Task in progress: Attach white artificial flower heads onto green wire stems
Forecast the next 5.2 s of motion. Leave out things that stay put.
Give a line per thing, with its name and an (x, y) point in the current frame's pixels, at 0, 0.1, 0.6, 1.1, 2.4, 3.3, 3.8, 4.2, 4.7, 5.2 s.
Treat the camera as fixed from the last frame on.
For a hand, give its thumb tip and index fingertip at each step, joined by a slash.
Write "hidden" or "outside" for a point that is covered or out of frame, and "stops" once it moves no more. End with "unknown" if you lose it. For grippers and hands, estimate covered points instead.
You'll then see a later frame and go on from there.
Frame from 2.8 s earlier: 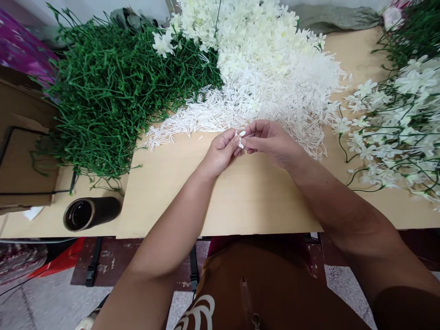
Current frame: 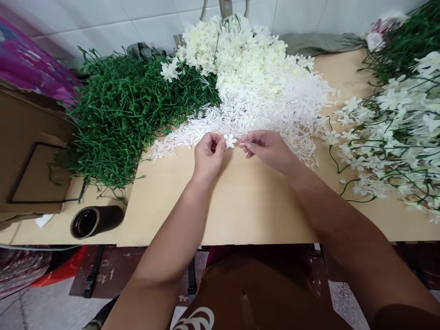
white artificial flower head: (230, 141) (233, 143) (238, 146) (238, 146) (235, 147) (230, 151) (233, 149) (241, 145) (236, 149) (234, 152)
forked green wire stem: hidden hidden hidden hidden hidden (120, 44) (102, 38) (230, 156) (224, 165) (222, 168)
left hand: (229, 137)/(222, 143) (231, 139)/(224, 144) (237, 143)/(231, 148) (238, 143)/(233, 148) (241, 144)/(233, 148) (118, 48)/(124, 46) (115, 27)/(120, 34) (241, 152)/(236, 159) (236, 152)/(235, 161) (235, 152)/(232, 163)
right hand: (240, 147)/(239, 144) (240, 145)/(240, 143) (243, 144)/(244, 148) (241, 144)/(242, 149) (228, 147)/(240, 148) (228, 153)/(235, 155) (228, 150)/(238, 151) (239, 146)/(244, 149) (233, 151)/(240, 154) (229, 153)/(239, 155)

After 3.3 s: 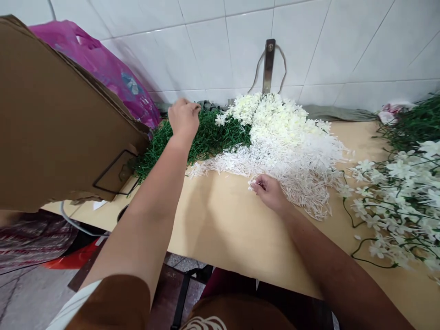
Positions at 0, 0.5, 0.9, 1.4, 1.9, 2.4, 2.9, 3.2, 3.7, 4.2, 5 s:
white artificial flower head: (252, 183) (255, 183) (262, 182) (256, 184) (253, 186) (251, 185) (247, 187) (247, 188) (253, 183) (251, 185) (247, 186)
forked green wire stem: (199, 108) (197, 111) (252, 188) (245, 194) (242, 196) (240, 195) (238, 195) (238, 195) (245, 190) (242, 193) (240, 194)
left hand: (198, 110)/(201, 109) (205, 106)/(206, 109) (261, 186)/(256, 191) (258, 185)/(254, 192) (257, 185)/(252, 193) (257, 183)/(247, 193) (258, 185)/(247, 194) (256, 186)/(248, 194) (257, 181)/(248, 192) (256, 182)/(251, 192) (257, 184)/(248, 194)
right hand: (250, 184)/(255, 187) (251, 182)/(258, 184) (261, 181)/(263, 184) (256, 184)/(260, 187) (252, 185)/(258, 188) (248, 185)/(257, 187) (245, 188)/(254, 188) (246, 188)/(255, 188) (254, 183)/(259, 184) (253, 186)/(258, 185) (248, 188)/(256, 187)

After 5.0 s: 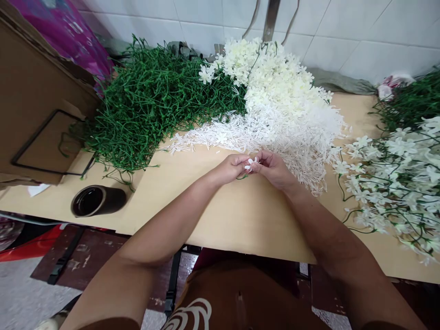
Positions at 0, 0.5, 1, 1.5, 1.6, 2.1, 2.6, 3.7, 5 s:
white artificial flower head: (251, 164) (264, 158) (263, 179) (262, 189) stops
forked green wire stem: (241, 173) (247, 154) (242, 172) (240, 181) (238, 180) (238, 180) (240, 183) stops
white artificial flower head: hidden hidden hidden hidden hidden hidden (274, 137) (248, 147) (243, 147)
left hand: (262, 162)/(246, 172) (252, 156)/(250, 159) (252, 163)/(249, 172) (253, 170)/(252, 175) (253, 168)/(249, 176) (253, 166)/(250, 174) (250, 172)/(252, 174) (249, 152)/(249, 144) (244, 148)/(236, 149)
right hand: (249, 166)/(255, 165) (263, 156)/(270, 160) (261, 181)/(267, 180) (258, 134)/(251, 131) (256, 134)/(249, 131) (278, 114)/(274, 112) (278, 136)/(271, 135) (246, 146)/(251, 149) (248, 149)/(250, 146)

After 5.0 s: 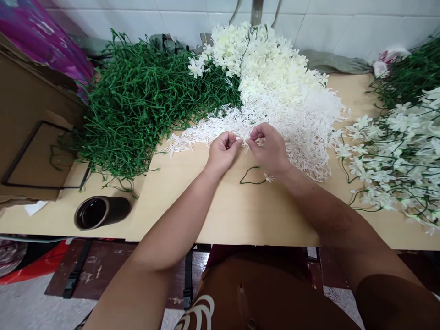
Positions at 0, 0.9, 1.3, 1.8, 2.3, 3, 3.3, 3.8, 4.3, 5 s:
white artificial flower head: (268, 178) (268, 178) (268, 178) (268, 178) (268, 178) (259, 168) (260, 169) (260, 171) stops
forked green wire stem: (247, 178) (247, 178) (247, 178) (247, 178) (247, 178) (248, 166) stops
white artificial flower head: (244, 140) (244, 142) (245, 141) (245, 142) (253, 144) (264, 154) (260, 156) (258, 157) (256, 159) (258, 154)
left hand: (245, 140)/(237, 143) (251, 141)/(239, 144) (249, 137)/(240, 142) (249, 139)/(240, 141) (256, 155)/(246, 155) (257, 157)/(252, 155) (259, 157)/(252, 155) (255, 157)/(250, 156) (253, 157)/(249, 157) (261, 151)/(248, 159)
right hand: (249, 141)/(252, 138) (247, 139)/(249, 142) (247, 141)/(251, 139) (239, 141)/(249, 136) (247, 141)/(258, 141) (265, 155)/(266, 154) (259, 157)/(263, 155) (251, 160)/(262, 158) (249, 159)/(259, 159) (253, 156)/(260, 154)

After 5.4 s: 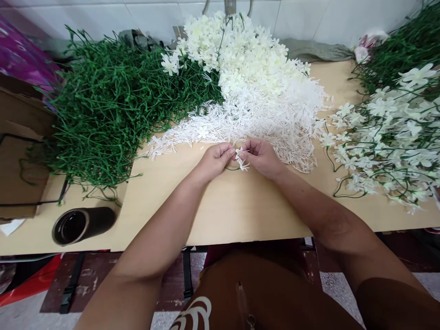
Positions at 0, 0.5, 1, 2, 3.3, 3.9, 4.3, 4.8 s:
white artificial flower head: (243, 166) (244, 167) (241, 172) outside hidden hidden hidden hidden
left hand: (245, 150)/(230, 161) (244, 150)/(231, 163) (245, 152)/(227, 164) (243, 150)/(238, 158) (228, 134)/(227, 136) (230, 136)/(222, 137) (227, 136)/(223, 136) (231, 146)/(230, 149)
right hand: (233, 158)/(242, 153) (232, 161)/(242, 154) (226, 161)/(239, 157) outside/(423, 72) (224, 131)/(228, 123) (217, 140)/(225, 137) (220, 130)/(227, 127) (179, 102)/(176, 103)

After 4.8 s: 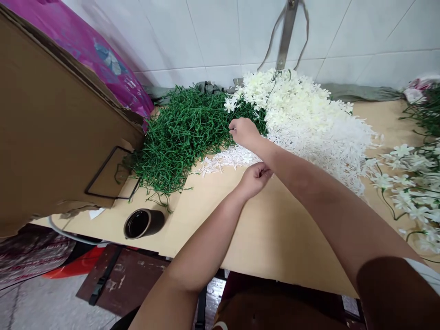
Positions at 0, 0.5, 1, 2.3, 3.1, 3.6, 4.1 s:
white plastic stamen piece: hidden hidden hidden (289, 174) (275, 168) (269, 167) (269, 166)
forked green wire stem: (229, 134) (235, 129) (269, 166) (271, 189) (261, 182) stops
left hand: (274, 173)/(273, 175) (271, 171)/(274, 172) (265, 153)/(270, 159) (291, 173)/(277, 177) (266, 164)/(267, 166) (261, 162)/(263, 163) (261, 163)/(264, 165)
right hand: (232, 132)/(228, 132) (235, 126)/(236, 131) (282, 178)/(279, 181) (287, 176)/(293, 176) (298, 171)/(304, 172) (286, 122)/(290, 118) (273, 120)/(267, 117)

